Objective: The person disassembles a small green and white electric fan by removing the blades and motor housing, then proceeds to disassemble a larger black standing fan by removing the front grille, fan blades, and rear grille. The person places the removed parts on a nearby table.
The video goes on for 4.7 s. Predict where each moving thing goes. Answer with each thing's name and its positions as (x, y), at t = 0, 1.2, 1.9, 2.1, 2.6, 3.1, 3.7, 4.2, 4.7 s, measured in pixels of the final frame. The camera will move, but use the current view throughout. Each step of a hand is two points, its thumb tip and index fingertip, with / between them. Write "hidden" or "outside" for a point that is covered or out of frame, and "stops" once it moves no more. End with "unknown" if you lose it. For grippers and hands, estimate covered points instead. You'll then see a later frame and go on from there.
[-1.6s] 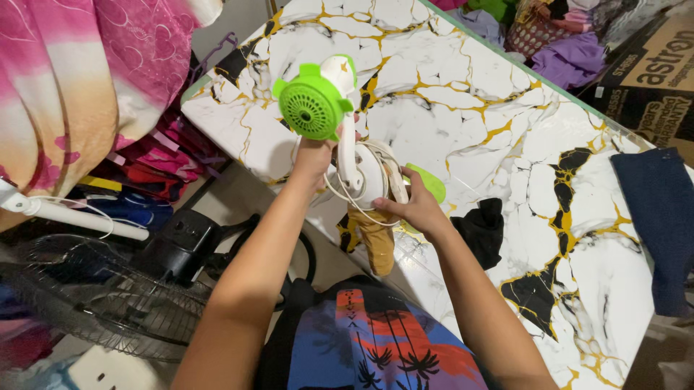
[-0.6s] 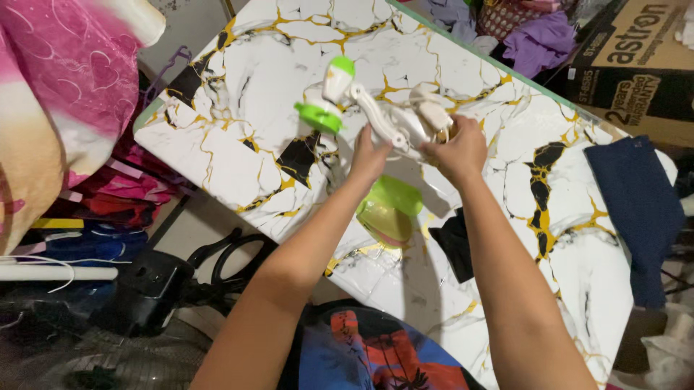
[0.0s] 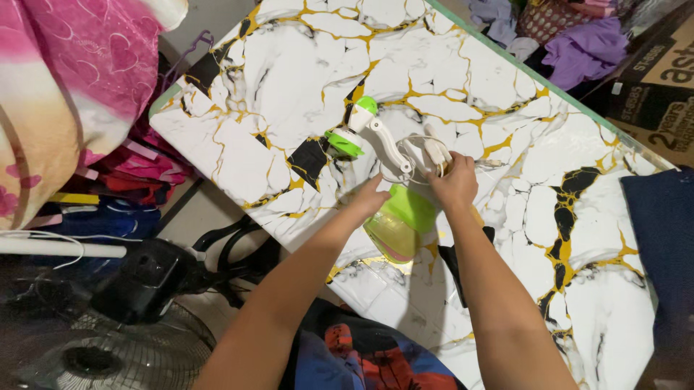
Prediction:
small green and white fan: (390, 146) (355, 162) stops
black standing fan: (125, 309) (125, 309) (150, 319) (149, 322) (190, 316) (223, 292) (214, 275) (211, 276) (220, 278)
black wire front grille: (92, 358) (92, 358) (129, 385) outside (159, 366) (191, 332) (199, 329) (189, 338) (191, 336)
left hand: (388, 194)/(380, 174) (252, 260)/(252, 258) outside (17, 382)/(14, 371) (99, 356)/(89, 352) (147, 298)/(137, 297) (116, 300)/(116, 293) (113, 307)/(114, 307) (118, 307)/(117, 308)
right hand: (426, 175)/(450, 155) (256, 257)/(249, 230) outside/(46, 354) outside/(43, 364) (168, 363)/(143, 329) (204, 306)/(177, 286) (172, 289)/(183, 275) (156, 287)/(167, 283) (172, 268)/(193, 266)

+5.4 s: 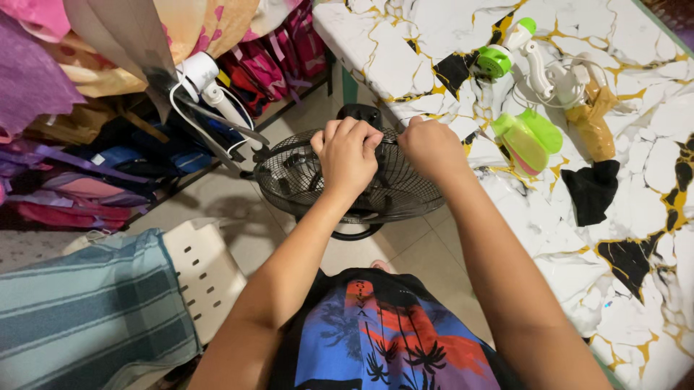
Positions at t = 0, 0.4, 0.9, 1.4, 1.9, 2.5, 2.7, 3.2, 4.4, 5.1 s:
black standing fan: (380, 163) (390, 165) (391, 161) (384, 162) (352, 156) (378, 163) (380, 156) (366, 160) (369, 160) (370, 176)
left hand: (377, 137)/(375, 140) (391, 131)/(386, 135) (394, 133)/(389, 137) (386, 133)/(385, 131) (276, 139)/(245, 137) (374, 144)/(356, 118) (368, 140)/(370, 106) (343, 143)/(333, 126) (296, 141)/(275, 143) (390, 119)/(382, 101)
right hand: (404, 135)/(419, 137) (409, 127)/(446, 143) (436, 130)/(442, 147) (430, 130)/(434, 151) (427, 128)/(427, 135) (472, 163)/(476, 163) (425, 126)/(434, 114) (413, 108)/(413, 104) (404, 114)/(399, 114) (443, 131)/(464, 115)

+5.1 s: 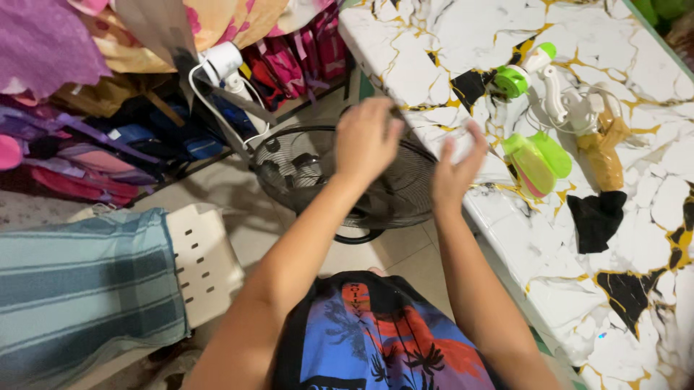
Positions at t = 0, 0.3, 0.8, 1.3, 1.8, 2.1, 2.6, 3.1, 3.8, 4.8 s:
black standing fan: (374, 179) (370, 169) (346, 161) (337, 165) (370, 157) (352, 170) (359, 166) (360, 154) (357, 162) (338, 170)
black wire front grille: (352, 208) (349, 208) (339, 205) (346, 206) (366, 201) (359, 202) (344, 202) (354, 199) (344, 207) (331, 213)
left hand: (399, 125)/(392, 106) (360, 123)/(354, 98) (314, 121)/(311, 116) (243, 163)/(252, 162) (350, 157)/(324, 129) (423, 143)/(410, 124) (369, 127)/(364, 125) (301, 117)/(309, 117) (355, 121)/(350, 116) (323, 129)/(326, 135)
right hand: (450, 141)/(471, 127) (456, 179)/(453, 182) (455, 175)/(433, 172) (344, 123)/(337, 121) (428, 153)/(430, 133) (460, 175)/(473, 164) (442, 172)/(438, 186) (433, 137)/(443, 149) (366, 129)/(381, 131) (342, 142)/(357, 144)

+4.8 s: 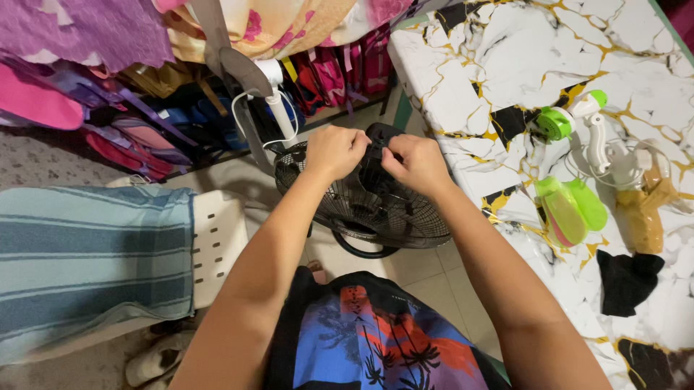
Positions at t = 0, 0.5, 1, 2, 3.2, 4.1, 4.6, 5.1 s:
black standing fan: (372, 179) (381, 186) (381, 186) (377, 181) (385, 183) (377, 179) (385, 198) (395, 182)
black wire front grille: (358, 219) (368, 227) (367, 225) (363, 227) (362, 222) (356, 223) (407, 239) (392, 230)
left hand: (365, 137)/(366, 143) (370, 137)/(373, 143) (372, 144)/(375, 148) (372, 130)/(374, 136) (386, 155)/(369, 171) (385, 158)/(370, 163) (310, 180)/(319, 179) (301, 166)/(308, 176)
right hand: (382, 152)/(395, 156) (372, 178)/(399, 167) (380, 169)/(408, 175) (394, 154)/(410, 165) (472, 224)/(468, 238) (444, 202)/(449, 197) (373, 166)/(398, 153) (446, 153)/(450, 158)

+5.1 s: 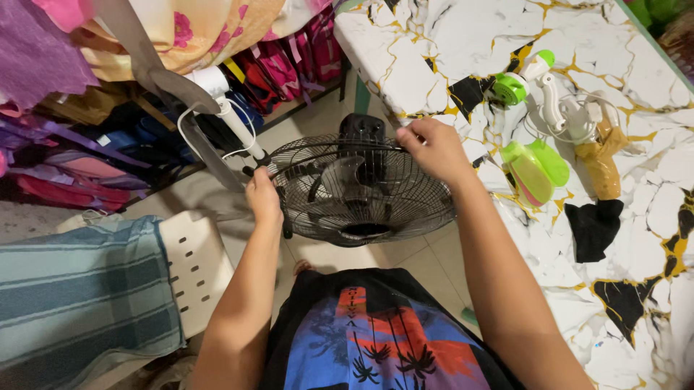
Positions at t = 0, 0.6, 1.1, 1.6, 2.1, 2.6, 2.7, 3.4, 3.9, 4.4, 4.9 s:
black wire front grille: (364, 217) (378, 208) (374, 239) (366, 252) (408, 279) (574, 256) (612, 235) (446, 15) (430, 13) (422, 31) (422, 31)
left hand: (262, 167)/(272, 176) (271, 133)/(286, 148) (279, 161)/(292, 175) (269, 182)/(284, 197) (316, 198)/(329, 215) (576, 243)/(559, 175) (600, 258)/(647, 208) (449, 74)/(453, 73) (422, 91)/(425, 86) (434, 65)/(444, 60) (352, 128)/(351, 129)
right hand: (403, 131)/(408, 135) (435, 119)/(445, 133) (425, 167)/(445, 183) (439, 202)/(445, 224) (482, 226)/(496, 257) outside outside (469, 72)/(468, 78) (444, 76)/(451, 81) (436, 66)/(442, 66) (393, 130)/(395, 126)

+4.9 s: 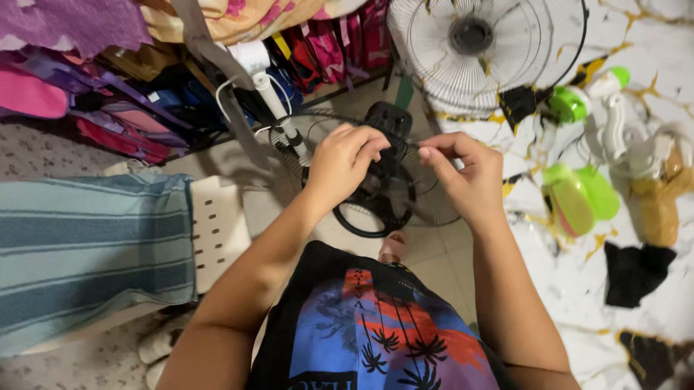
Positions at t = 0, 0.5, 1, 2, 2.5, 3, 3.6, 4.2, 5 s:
black standing fan: (380, 165) (380, 165) (398, 147) (417, 130) (415, 128) (416, 132) (425, 127) (427, 120) (417, 129)
left hand: (385, 142)/(384, 142) (353, 174)/(350, 174) (379, 154)/(339, 133) (400, 120)/(414, 112) (417, 135)/(408, 139) (422, 136)/(417, 135) (431, 130)/(416, 138) (443, 138)/(430, 146) (414, 137)/(409, 145)
right hand: (425, 150)/(427, 145) (396, 194)/(395, 194) (382, 183)/(382, 193) (390, 175)/(387, 186) (385, 173)/(385, 183) (383, 170)/(385, 183) (392, 175)/(396, 192) (416, 178)/(407, 183) (424, 185)/(416, 189)

